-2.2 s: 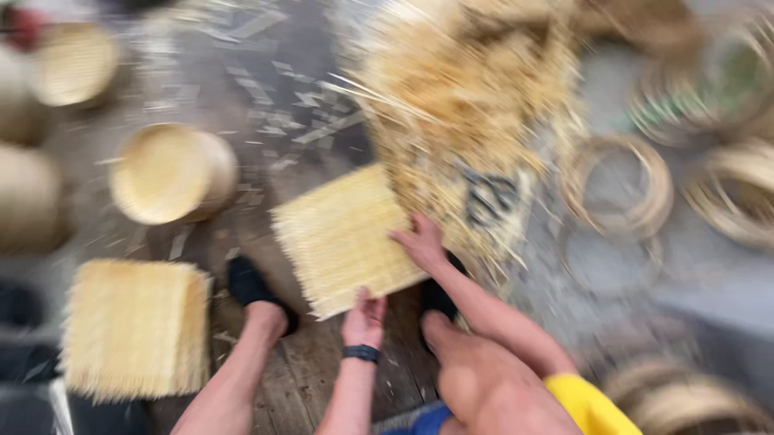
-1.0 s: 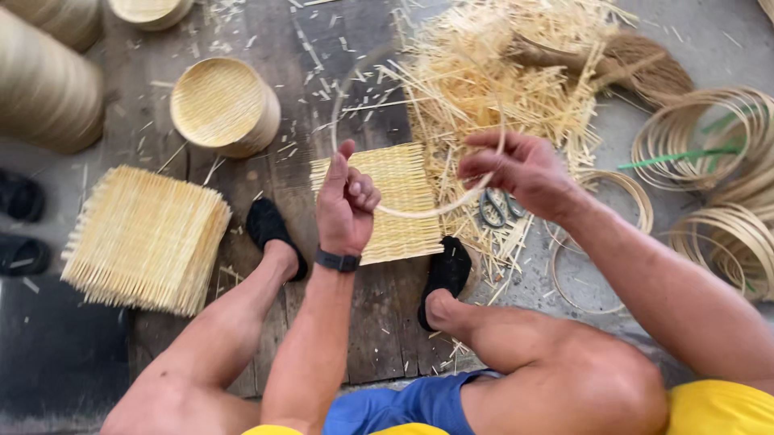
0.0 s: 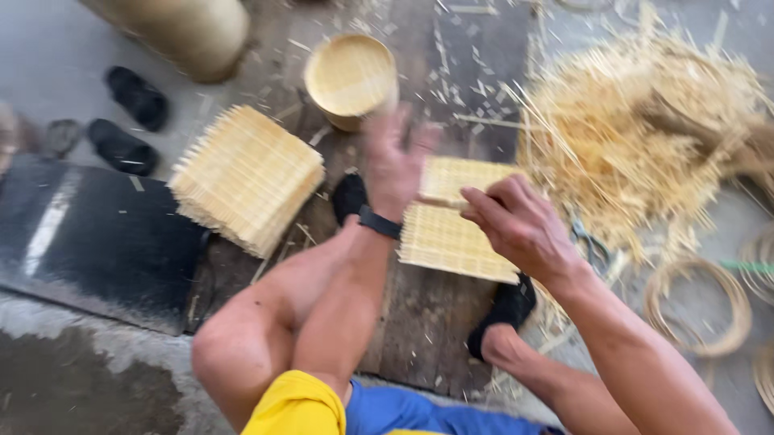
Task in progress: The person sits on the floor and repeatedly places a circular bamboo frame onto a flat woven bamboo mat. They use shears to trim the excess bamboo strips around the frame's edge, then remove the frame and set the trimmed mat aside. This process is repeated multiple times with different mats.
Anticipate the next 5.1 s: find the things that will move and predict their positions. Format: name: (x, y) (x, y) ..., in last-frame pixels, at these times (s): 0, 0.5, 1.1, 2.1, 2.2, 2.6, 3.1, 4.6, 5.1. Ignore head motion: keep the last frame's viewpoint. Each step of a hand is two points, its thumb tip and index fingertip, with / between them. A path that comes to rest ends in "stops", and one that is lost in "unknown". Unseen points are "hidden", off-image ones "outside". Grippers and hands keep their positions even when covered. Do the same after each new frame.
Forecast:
woven bamboo mat: (457, 220) (457, 220) (457, 220) (457, 220) (457, 220) (457, 220) (457, 220) (469, 217) (472, 213)
thin bamboo hoop: (445, 203) (491, 264) (467, 207) (455, 222) (455, 221) (455, 223) (458, 222) (465, 225) (467, 223)
left hand: (432, 130)/(400, 101) (473, 140)/(472, 195) (418, 149)/(409, 170) (410, 221)/(407, 211) (410, 223)/(405, 212) (413, 221)/(409, 214) (415, 221)/(411, 215) (466, 186)/(459, 190) (468, 185)/(463, 188)
right hand: (470, 222)/(468, 198) (474, 197)/(482, 183) (545, 175)/(522, 191) (500, 225)/(507, 221) (501, 224)/(507, 221) (502, 224)/(506, 221) (501, 226)/(505, 225) (442, 272)/(442, 221) (443, 266)/(448, 227)

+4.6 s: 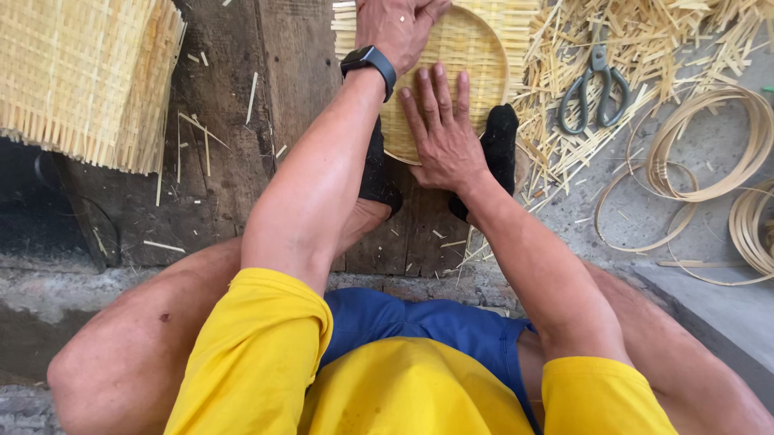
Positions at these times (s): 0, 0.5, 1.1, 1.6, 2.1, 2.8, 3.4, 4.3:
woven bamboo mat: (450, 66) (456, 61) (435, 103) (439, 108) (451, 100) (450, 100) (446, 108) (454, 112)
thin bamboo hoop: (443, 82) (448, 83) (436, 100) (443, 102) (450, 99) hidden hidden hidden
metal shears: (596, 82) (596, 82) (596, 82) (596, 82) (596, 82) (599, 100) (598, 160) (530, 119)
left hand: outside/(435, 4) (451, 1)/(441, 4) (448, 1)/(425, 18) (382, 52)/(372, 55) (436, 43)/outside (423, 146)/(410, 105) (460, 138)/(451, 52) (463, 147)/(461, 63)
right hand: (409, 158)/(405, 81) (410, 159)/(416, 93) outside/(467, 35) (398, 23)/(423, 23) (577, 56)/(589, 36) (580, 131)/(618, 112) (565, 177)/(563, 185) (544, 132)/(559, 129)

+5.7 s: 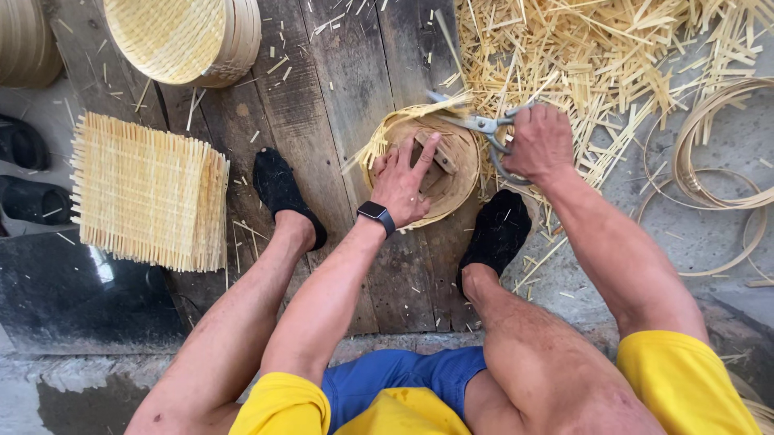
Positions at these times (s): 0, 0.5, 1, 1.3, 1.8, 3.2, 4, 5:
woven bamboo mat: (423, 163) (402, 164) (409, 164) (413, 167) (412, 159) (418, 181) (419, 196) (445, 182)
thin bamboo hoop: hidden hidden hidden hidden hidden hidden (419, 196) (445, 182)
metal shears: (486, 130) (494, 138) (489, 136) (500, 139) (499, 131) (480, 141) (555, 99) (555, 99)
round wooden mold with handle: (426, 163) (406, 165) (412, 165) (415, 168) (412, 162) (418, 180) (420, 196) (438, 183)
left hand: (421, 205)/(433, 138) (426, 200)/(404, 134) (426, 200)/(404, 130) (415, 209)/(424, 138) (426, 186)/(388, 132) (444, 208)/(458, 165) (419, 145)/(412, 140) (391, 172)/(396, 169)
right hand: (520, 142)/(536, 130) (509, 143)/(531, 140) (503, 151)/(528, 141) (519, 143)/(534, 136) (509, 155)/(540, 130) (497, 155)/(529, 133) (447, 175)/(456, 170) (495, 171)/(492, 161)

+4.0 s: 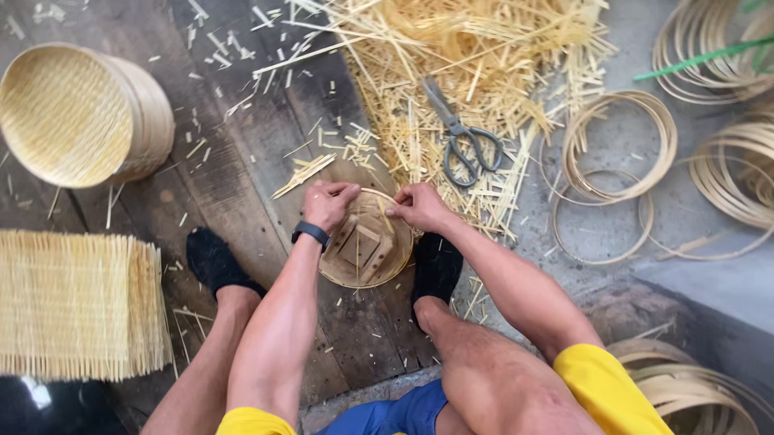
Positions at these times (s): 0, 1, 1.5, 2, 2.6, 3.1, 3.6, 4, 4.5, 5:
woven bamboo mat: (364, 238) (385, 222) (363, 207) (367, 187) (279, 166) (284, 201) (349, 197) (338, 172) (91, 113) (94, 101)
thin bamboo hoop: (364, 238) (386, 221) (365, 205) (367, 186) (278, 167) (284, 201) (350, 196) (341, 170) (92, 112) (95, 101)
round wooden mold with handle: (364, 239) (390, 215) (370, 199) (422, 174) (405, 178) (391, 196) (376, 188) (364, 183) stops
left hand: (354, 191)/(347, 186) (333, 219)/(338, 216) (345, 237)/(349, 231) (382, 213)/(363, 179) (216, 149)/(223, 133) (200, 179)/(213, 167) (295, 153)/(303, 148) (371, 234)/(373, 206) (143, 154)/(148, 140) (150, 146)/(155, 133)
right hand: (387, 213)/(395, 207) (428, 205)/(424, 195) (411, 220)/(414, 215) (397, 208)/(399, 181) (415, 208)/(399, 190) (413, 184)/(401, 196) (432, 206)/(424, 204) stops

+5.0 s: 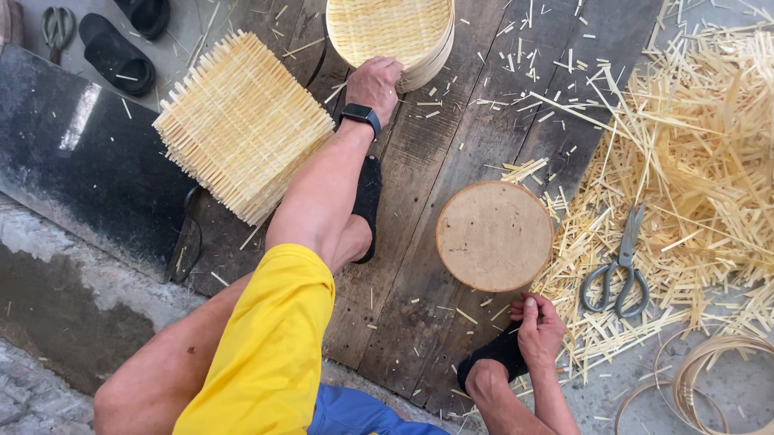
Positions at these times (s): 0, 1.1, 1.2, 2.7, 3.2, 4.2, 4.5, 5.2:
woven bamboo mat: (389, 19) (389, 38) stops
woven bamboo mat: (242, 124) (242, 130) (241, 125) (483, 235) (464, 221) (495, 243) stops
thin bamboo hoop: hidden hidden hidden hidden hidden (629, 268) (558, 268) (514, 239)
left hand: (384, 78)/(397, 74) (283, 180)/(261, 162) (277, 177)/(268, 177) (436, 228)/(407, 193) (429, 222)/(421, 201) (526, 197)/(534, 220) (465, 192)/(457, 218) (430, 208)/(441, 212)
right hand: (529, 300)/(524, 295) (530, 303)/(526, 298) (531, 304)/(526, 299) (536, 269)/(545, 261) (636, 319)/(662, 325) (645, 383)/(657, 370) (696, 269)/(665, 303) (604, 277)/(594, 274)

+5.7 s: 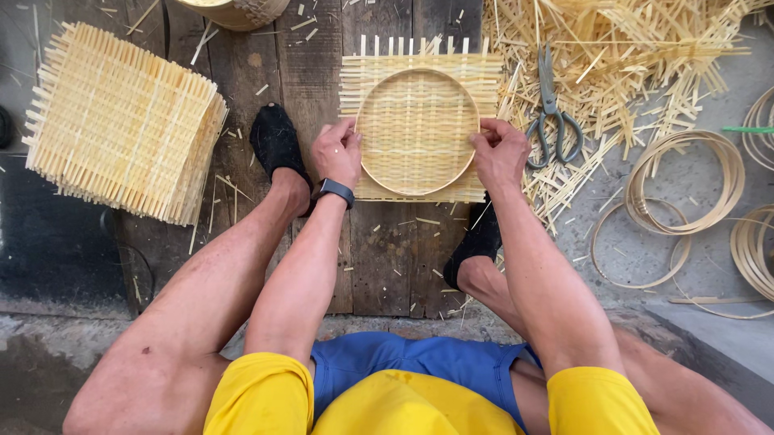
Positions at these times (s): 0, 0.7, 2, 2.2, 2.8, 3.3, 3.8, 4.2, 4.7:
metal shears: (550, 111) (550, 111) (550, 111) (550, 111) (550, 111) (550, 111) (560, 104) (560, 120) (519, 174)
round wooden mold with handle: hidden hidden hidden hidden hidden hidden (429, 120) (447, 103) (450, 126)
woven bamboo mat: (417, 123) (417, 123) (437, 93) (427, 93) (423, 112) (443, 78) (433, 116) (449, 103) (450, 124)
thin bamboo hoop: (417, 132) (416, 109) (429, 115) (426, 113) (424, 112) (442, 81) hidden hidden hidden
left hand: (356, 136)/(354, 119) (361, 111)/(356, 100) (410, 46)/(411, 43) (416, 34)/(413, 33) (424, 32)/(419, 42) (451, 70)/(427, 55) (417, 161)/(412, 136) (463, 136)/(443, 66) (478, 140)/(437, 89)
right hand: (475, 139)/(481, 127) (471, 106)/(478, 98) (403, 171)/(393, 111) (400, 166)/(397, 108) (453, 35)/(453, 73) (670, 65)/(686, 57) (546, 141)/(563, 127) (551, 157)/(563, 147) (510, 187)/(532, 174)

